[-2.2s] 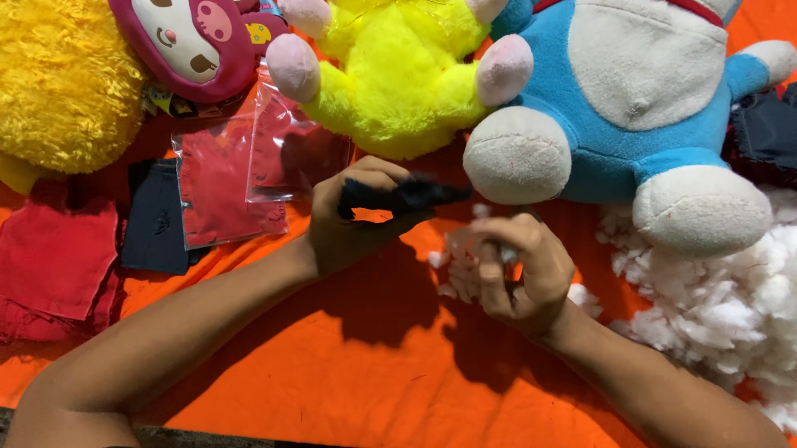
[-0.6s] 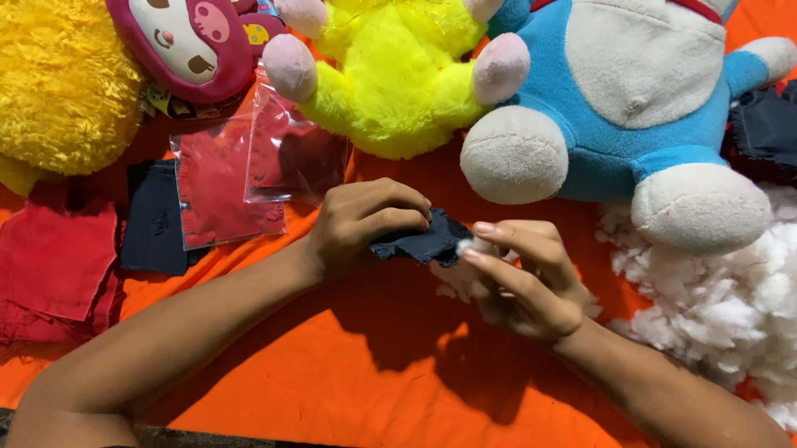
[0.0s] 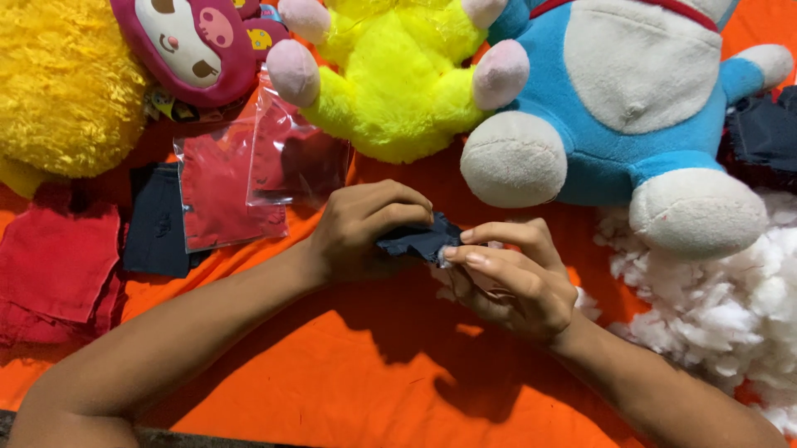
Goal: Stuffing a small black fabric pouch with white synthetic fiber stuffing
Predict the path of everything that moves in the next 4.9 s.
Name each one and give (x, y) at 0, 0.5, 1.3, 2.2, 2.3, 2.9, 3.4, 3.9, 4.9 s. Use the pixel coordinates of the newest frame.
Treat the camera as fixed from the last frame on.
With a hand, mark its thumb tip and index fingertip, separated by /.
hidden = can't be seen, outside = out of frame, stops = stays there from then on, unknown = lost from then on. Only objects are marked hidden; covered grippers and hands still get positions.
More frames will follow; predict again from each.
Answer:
small black fabric pouch: (421, 240) (414, 244) (422, 245) (443, 234) (441, 245) (447, 238) (447, 242) (444, 231) (446, 264)
left hand: (431, 228)/(434, 217) (431, 241)/(441, 236) (432, 256)/(436, 237) (426, 239)/(434, 218) (423, 242)/(439, 229) (427, 236)/(437, 213) (431, 241)/(445, 222) (421, 224)/(437, 204) (429, 253)/(455, 243)
right hand: (452, 260)/(464, 256) (449, 256)/(458, 224) (457, 244)/(446, 244) (444, 247)/(466, 254) (442, 248)/(460, 256) (444, 248)/(469, 268) (442, 270)/(465, 271) (447, 261)/(464, 255) (431, 271)/(421, 240)

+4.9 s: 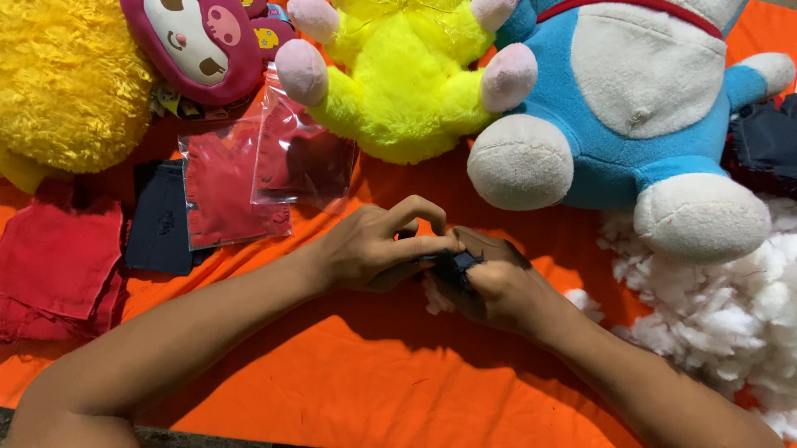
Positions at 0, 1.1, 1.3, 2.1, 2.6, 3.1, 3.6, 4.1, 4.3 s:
small black fabric pouch: (451, 265) (460, 253) (455, 249) (434, 212) (419, 190) (391, 234) (422, 256) (406, 216) (400, 253)
tuft of white stuffing: hidden hidden hidden hidden hidden (445, 211) (461, 235) (472, 237) (479, 252)
tiny wad of white stuffing: hidden hidden hidden hidden hidden hidden (419, 223) (391, 187) (395, 214)
left hand: (435, 254)/(460, 244) (430, 243)/(432, 230) (431, 239)/(431, 232) (410, 204)/(412, 193) (394, 186)/(379, 175) (418, 249)/(436, 222) (431, 266)/(443, 240) (410, 222)/(415, 207) (414, 245)/(423, 232)
right hand: (435, 272)/(425, 241) (460, 245)/(473, 273) (455, 249)/(474, 261) (444, 279)/(486, 216) (432, 270)/(429, 268) (452, 235)/(443, 221) (476, 245)/(484, 215) (491, 244)/(494, 221) (483, 249)/(488, 234)

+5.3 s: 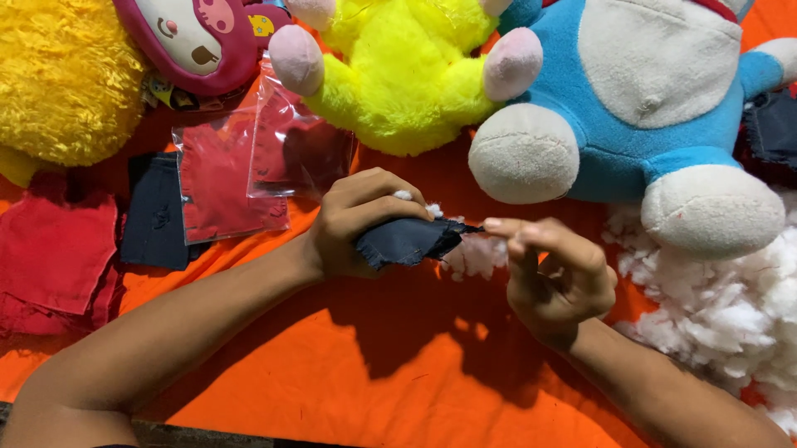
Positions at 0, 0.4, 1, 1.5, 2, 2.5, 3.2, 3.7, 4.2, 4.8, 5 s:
small black fabric pouch: (411, 240) (411, 236) (416, 236) (417, 244) (413, 243) (420, 243) (425, 249) (423, 241) (432, 264) (420, 258) (430, 261)
tuft of white stuffing: (523, 239) (504, 233) (483, 248) (464, 247) (457, 244) hidden hidden hidden hidden hidden hidden
tiny wad of white stuffing: (402, 195) (405, 192) (409, 192) (413, 200) (412, 213) (412, 216) (419, 222) (414, 219) (426, 244) (408, 226) (414, 227)
left hand: (418, 244)/(432, 218) (421, 240)/(435, 215) (424, 244)/(435, 213) (429, 257)/(437, 220) (432, 253)/(444, 226) (429, 249)/(441, 227) (439, 242)/(449, 231) (434, 239)/(438, 231) (444, 261)/(446, 247) (429, 249)/(444, 228) (437, 264)/(444, 232)
right hand: (504, 235)/(518, 232) (490, 241)/(518, 244) (494, 253)/(495, 258) (464, 252)/(475, 254) (463, 244)/(468, 236) (443, 252)/(443, 242) (453, 254)/(464, 264) (439, 253)/(451, 255) (469, 247)/(460, 267) (432, 258)/(448, 275) (445, 253)/(459, 276)

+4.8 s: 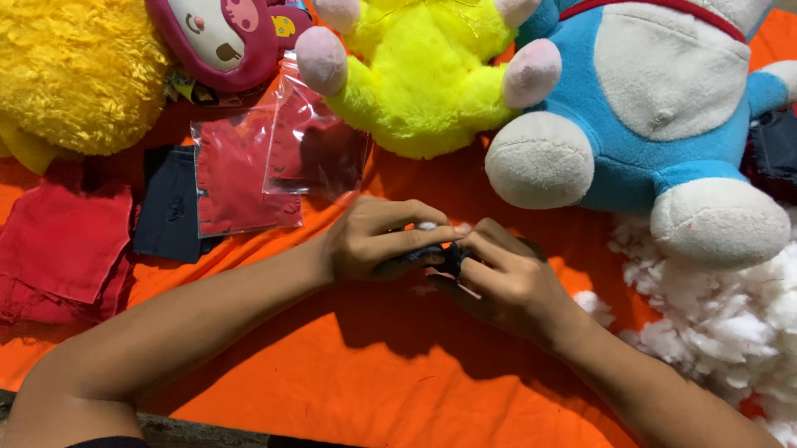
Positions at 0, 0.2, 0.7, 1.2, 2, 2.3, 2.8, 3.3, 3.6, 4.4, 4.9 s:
small black fabric pouch: (436, 258) (444, 260) (441, 262) (444, 261) (450, 266) (445, 256) (447, 254) (444, 252) (444, 245) (471, 287) (455, 238)
tiny wad of white stuffing: (426, 225) (431, 227) (427, 230) (428, 226) (431, 228) (425, 213) (424, 215) (425, 206) (427, 198) (462, 255) (518, 261)
left hand: (446, 248)/(461, 228) (452, 264)/(461, 232) (447, 263)/(456, 235) (448, 257)/(459, 232) (450, 247)/(462, 229) (447, 237)/(464, 218) (449, 241)/(462, 221) (449, 244)/(462, 213) (445, 230)/(461, 207) (450, 285)/(485, 255) (427, 230)/(447, 224)
right hand: (447, 258)/(461, 276) (460, 253)/(471, 278) (452, 249)/(459, 267) (455, 254)/(448, 256) (432, 267)/(440, 271) (462, 264)/(463, 265) (446, 255)/(453, 267) (449, 257)/(465, 267) (450, 280)/(458, 271) (476, 254)/(474, 214) (521, 255)/(503, 251)

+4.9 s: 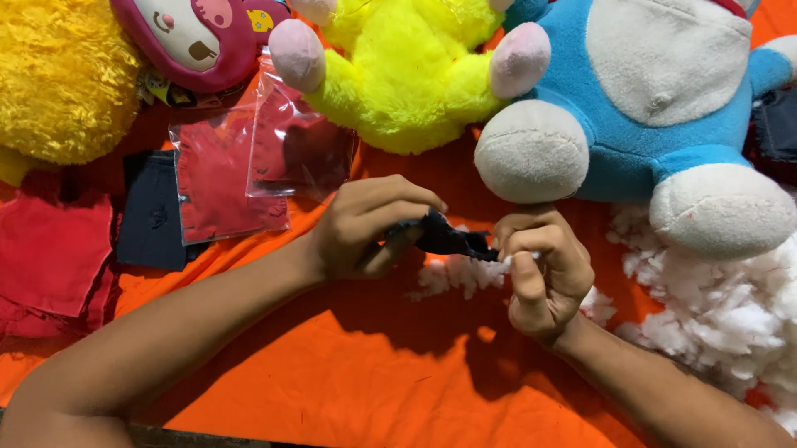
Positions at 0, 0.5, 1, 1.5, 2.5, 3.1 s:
small black fabric pouch: (446, 238) (435, 231) (435, 236) (435, 243) (436, 251) (439, 259)
tiny wad of white stuffing: (513, 259) (488, 248) (470, 239) hidden hidden hidden
left hand: (416, 231)/(437, 223) (416, 216)/(434, 212) (422, 231)/(438, 226) (425, 229)/(445, 223) (432, 238)/(443, 237) (434, 249)/(449, 240)
right hand: (516, 253)/(498, 249) (480, 252)/(502, 238) (458, 247)/(474, 224) (441, 257)/(446, 262) (445, 258)/(461, 276) (452, 251)/(466, 280)

